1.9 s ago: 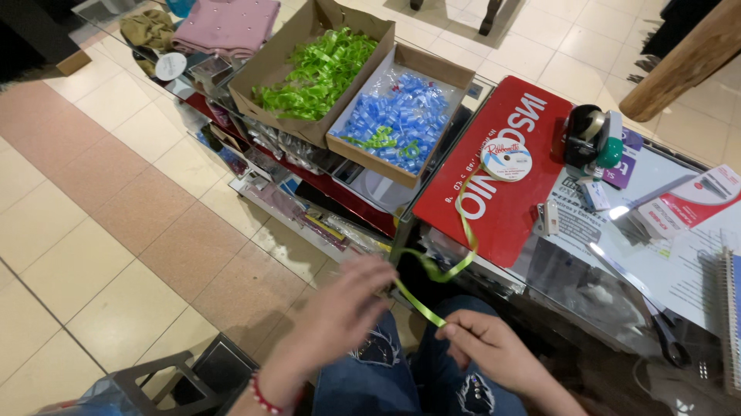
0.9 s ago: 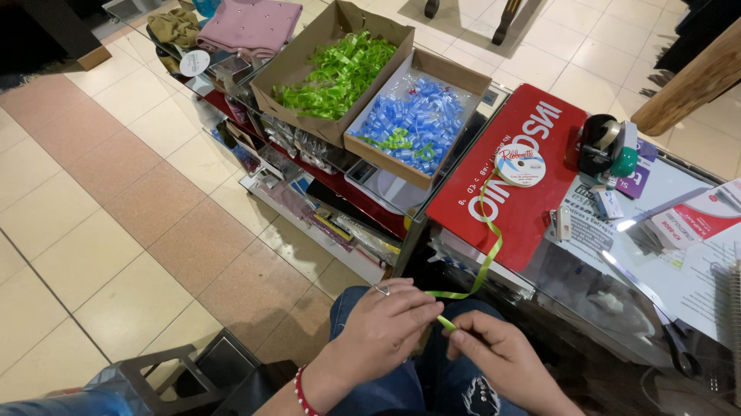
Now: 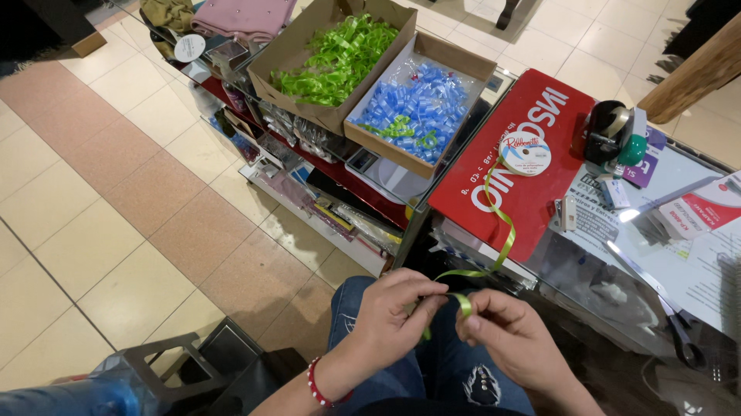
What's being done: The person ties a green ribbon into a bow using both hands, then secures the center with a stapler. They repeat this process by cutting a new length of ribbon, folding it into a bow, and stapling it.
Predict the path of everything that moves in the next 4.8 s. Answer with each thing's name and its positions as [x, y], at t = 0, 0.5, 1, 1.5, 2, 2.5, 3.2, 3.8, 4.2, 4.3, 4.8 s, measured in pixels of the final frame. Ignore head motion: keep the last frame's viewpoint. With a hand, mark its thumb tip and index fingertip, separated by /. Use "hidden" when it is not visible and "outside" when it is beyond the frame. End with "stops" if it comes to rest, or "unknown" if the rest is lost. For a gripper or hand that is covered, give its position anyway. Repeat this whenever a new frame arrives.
green ribbon bow: [460, 300] [455, 293] [448, 291] [445, 284] [434, 292] [437, 291] [433, 288] [434, 291] [431, 286] [428, 282] [414, 276]
left hand: [441, 295]/[448, 288] [442, 288]/[447, 284] [443, 286]/[446, 284] [438, 285]/[440, 284] [435, 284]/[437, 282] [440, 282]/[440, 278] [435, 282]/[439, 273] [445, 287]/[440, 273] [439, 281]/[435, 275] [437, 276]/[433, 271] [418, 269]/[418, 270]
right hand: [466, 320]/[461, 322] [462, 302]/[460, 302] [451, 295]/[456, 287] [445, 289]/[449, 284] [445, 292]/[445, 280] [446, 281]/[447, 280] [447, 278]/[444, 287] [443, 278]/[443, 289] [445, 277]/[440, 286] [443, 278]/[437, 284] [422, 296]/[424, 301]

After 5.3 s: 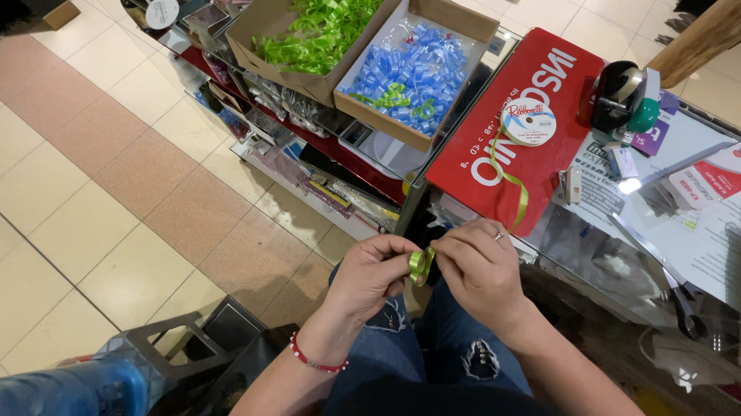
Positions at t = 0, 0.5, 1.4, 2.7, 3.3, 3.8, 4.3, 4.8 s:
green ribbon bow: [419, 265] [422, 269] [422, 254] [434, 258] [426, 256] [429, 260] [437, 260] [436, 259]
right hand: [435, 242]/[430, 243] [428, 247]/[428, 251] [434, 256]/[433, 249] [426, 256]/[430, 252] [431, 255]/[432, 251] [434, 255]/[434, 254] stops

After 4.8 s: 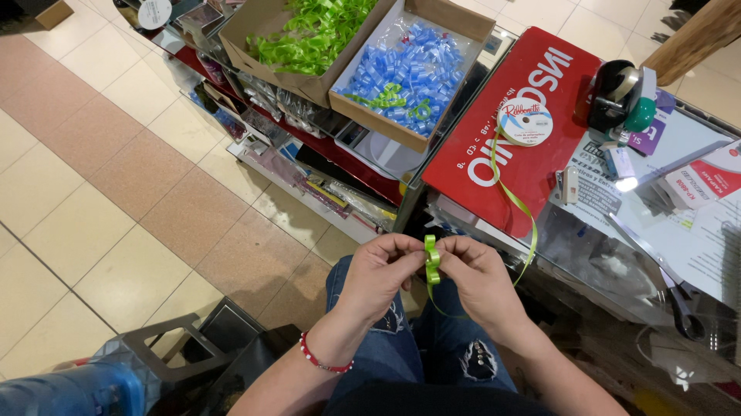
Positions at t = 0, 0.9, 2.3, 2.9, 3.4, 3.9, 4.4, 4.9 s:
green ribbon bow: [432, 260] [421, 257] [434, 260] [429, 260] [425, 251] [429, 246] [434, 245] [427, 247]
small white stapler: [567, 186] [567, 186] [567, 186] [567, 186] [567, 186] [567, 186] [569, 180] [591, 179]
left hand: [427, 254]/[423, 249] [423, 252]/[416, 248] [428, 255]/[425, 250] [423, 256]/[425, 251] [418, 247]/[420, 241] [431, 243]/[428, 241] [438, 241]/[432, 239] [431, 243]/[423, 241]
right hand: [431, 251]/[428, 259] [431, 248]/[427, 251] [429, 251]/[429, 260] [437, 253]/[432, 259] [480, 247]/[474, 243] [577, 203]/[602, 186] [557, 199]/[586, 179] [579, 190]/[588, 180]

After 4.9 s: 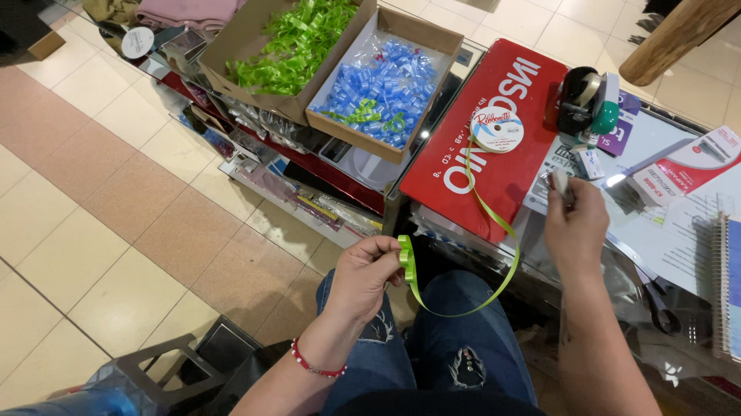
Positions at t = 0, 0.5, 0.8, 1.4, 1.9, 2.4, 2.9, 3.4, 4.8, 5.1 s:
green ribbon bow: [406, 258] [405, 259] [405, 262] [409, 272] [414, 277] [416, 280] [423, 272] [423, 273] [413, 253] [405, 247]
small white stapler: [559, 184] [476, 232] [441, 259] [436, 268] [438, 269] [438, 271] [443, 266] [445, 271] [546, 186] [545, 187]
left hand: [410, 254]/[403, 251] [408, 253]/[402, 252] [406, 255]/[400, 253] [403, 266]/[407, 258] [412, 269]/[413, 262] [415, 274]/[414, 267] [417, 274]/[415, 257] [427, 274]/[424, 269] [419, 254]/[419, 254] [409, 250]/[411, 249]
right hand: [554, 195]/[561, 184] [486, 244]/[474, 218] [441, 265]/[439, 242] [431, 277]/[432, 251] [429, 280]/[431, 254] [429, 279]/[427, 259] [436, 274]/[429, 260] [433, 276]/[429, 264] [543, 202]/[559, 177] [567, 231]/[584, 207]

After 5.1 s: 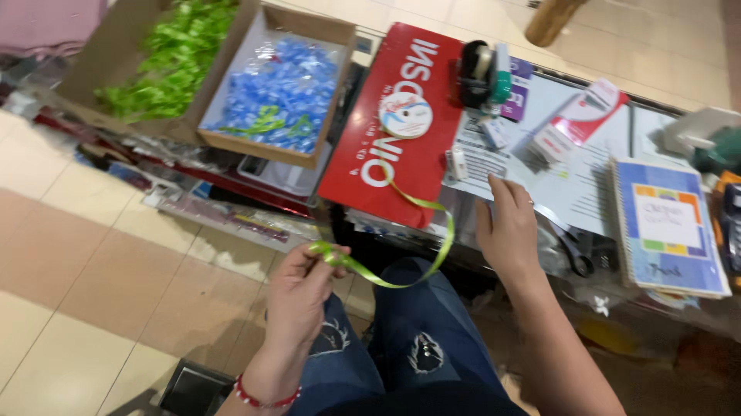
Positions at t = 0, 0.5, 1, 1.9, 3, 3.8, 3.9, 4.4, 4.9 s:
green ribbon bow: [329, 253] [302, 250] [288, 244] [268, 248] [271, 254] [273, 251] [264, 240] hidden hidden
black-handled scissors: [560, 231] [558, 225] [570, 228] [512, 238] [345, 305] [360, 287] [396, 265] [561, 209] [563, 209]
left hand: [334, 255]/[335, 253] [307, 245]/[307, 252] [293, 242]/[289, 244] [271, 248]/[272, 241] [275, 248]/[274, 249] [276, 247]/[273, 247] [264, 241]/[268, 237] [132, 85]/[136, 75] [201, 75]/[180, 53]
right hand: [482, 201]/[492, 175] [550, 234]/[571, 234] [572, 251]/[568, 248] [525, 265]/[510, 245] [367, 322]/[350, 307] [386, 315]/[372, 293] [412, 293]/[404, 265] [566, 230]/[579, 206] [564, 219]/[571, 203]

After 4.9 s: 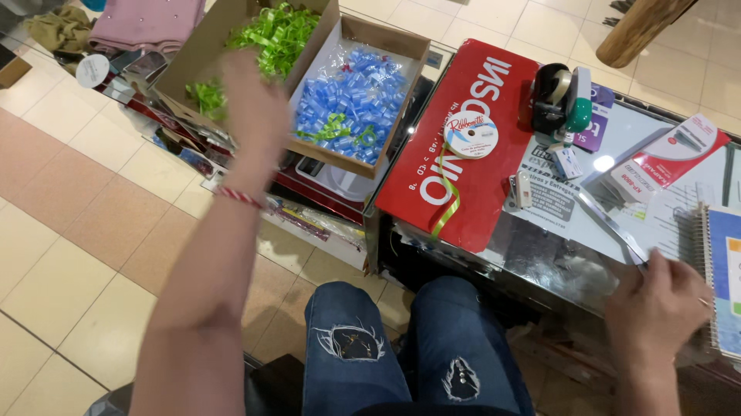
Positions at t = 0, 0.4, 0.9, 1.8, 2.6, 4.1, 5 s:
green ribbon strand: [449, 206] [458, 202] [423, 189] [317, 212] [300, 226] [333, 293] [392, 306]
white ribbon spool: [470, 134] [470, 134] [473, 131] [454, 156] [464, 152] [446, 174] [446, 174]
small white stapler: [520, 190] [520, 186] [540, 181] stops
left hand: [281, 82]/[265, 60] [470, 220]/[456, 198] [414, 218]/[412, 213] [256, 251]/[257, 249] [228, 262]/[224, 260] [325, 319]/[320, 306] [375, 306]/[389, 300]
right hand: [635, 267]/[646, 250] [516, 205]/[512, 191] [471, 183]/[462, 160] [464, 178]/[459, 163] [457, 177]/[470, 153] [376, 296]/[366, 296] [406, 346]/[407, 325]

